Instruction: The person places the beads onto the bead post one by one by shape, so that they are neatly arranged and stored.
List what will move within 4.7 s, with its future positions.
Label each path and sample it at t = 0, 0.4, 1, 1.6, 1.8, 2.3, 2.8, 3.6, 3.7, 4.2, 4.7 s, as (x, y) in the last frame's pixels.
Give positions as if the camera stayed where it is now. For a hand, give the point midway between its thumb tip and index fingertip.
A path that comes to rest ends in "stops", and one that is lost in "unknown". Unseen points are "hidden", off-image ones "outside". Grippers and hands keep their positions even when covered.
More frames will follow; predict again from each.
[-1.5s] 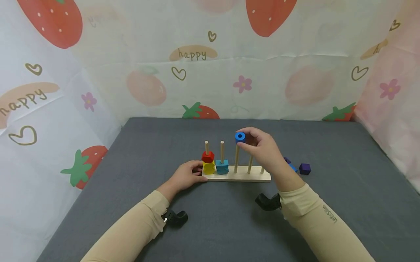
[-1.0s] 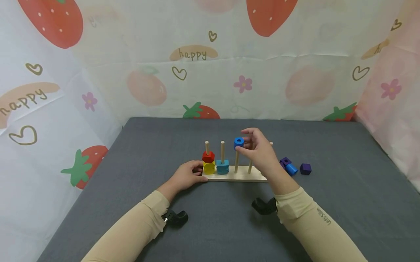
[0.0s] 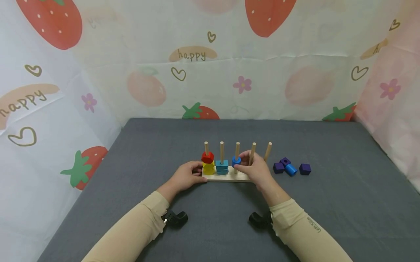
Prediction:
blue cylinder bead: (236, 162) (236, 166) (235, 170) stops
right hand: (232, 160) (232, 164) (233, 164) (233, 159) (235, 154) (240, 140) (263, 136) (282, 156) (281, 158) (281, 163) (281, 167)

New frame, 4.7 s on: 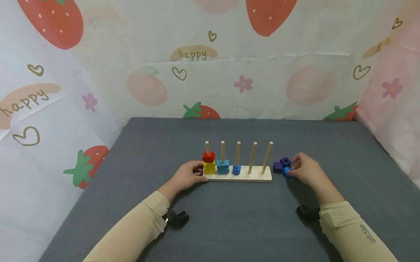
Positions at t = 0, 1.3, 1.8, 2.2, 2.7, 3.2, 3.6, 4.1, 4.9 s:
blue cylinder bead: (287, 172) (290, 159) (287, 141) (272, 133) (247, 135) (242, 137) (241, 137) (239, 143) (239, 148)
right hand: (282, 166) (279, 157) (275, 138) (262, 132) (240, 135) (235, 136) (234, 137) (232, 143) (235, 146)

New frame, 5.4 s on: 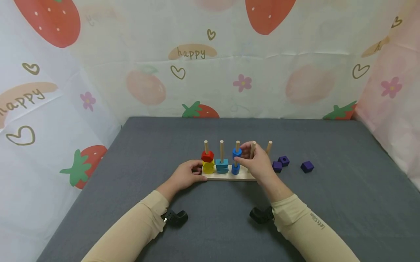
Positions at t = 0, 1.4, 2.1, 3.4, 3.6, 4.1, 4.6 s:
blue cylinder bead: (237, 154) (236, 164) stops
right hand: (233, 152) (233, 158) (237, 140) (292, 143) (297, 146) (296, 159) (295, 166)

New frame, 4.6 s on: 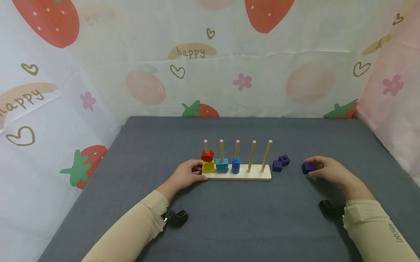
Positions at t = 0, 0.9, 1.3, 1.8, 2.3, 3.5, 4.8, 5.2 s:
purple cube bead: (308, 168) (307, 169) (303, 161) (295, 147) (280, 133) (255, 142) (250, 165) (249, 168)
right hand: (295, 165) (296, 165) (293, 158) (284, 146) (271, 134) (249, 143) (245, 163) (246, 166)

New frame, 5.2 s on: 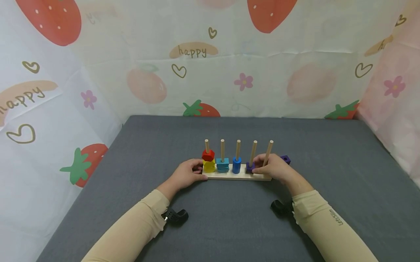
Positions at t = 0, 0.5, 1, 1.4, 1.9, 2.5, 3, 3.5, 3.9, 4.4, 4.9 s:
purple cube bead: (286, 159) (286, 159) (286, 159) (286, 159) (286, 159) (285, 162) (286, 137) (271, 130) (258, 136) (255, 141) (254, 148)
right hand: (247, 166) (248, 165) (262, 156) (278, 151) (278, 155) (276, 159) (278, 137) (264, 131) (252, 135) (249, 140) (250, 147)

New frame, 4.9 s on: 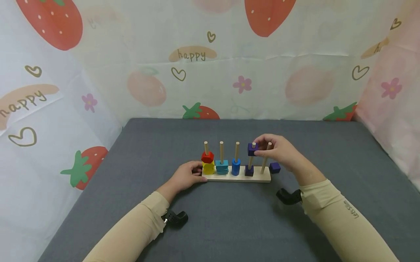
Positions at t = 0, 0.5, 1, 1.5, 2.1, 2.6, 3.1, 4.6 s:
purple cube bead: (253, 149) (251, 160) (250, 166) stops
purple cube bead: (275, 168) (275, 168) (275, 168) (275, 168) (275, 168) (275, 167) (274, 165) (255, 139)
right hand: (248, 148) (247, 159) (246, 164) (249, 163) (266, 160) (265, 165) (266, 163) (250, 138)

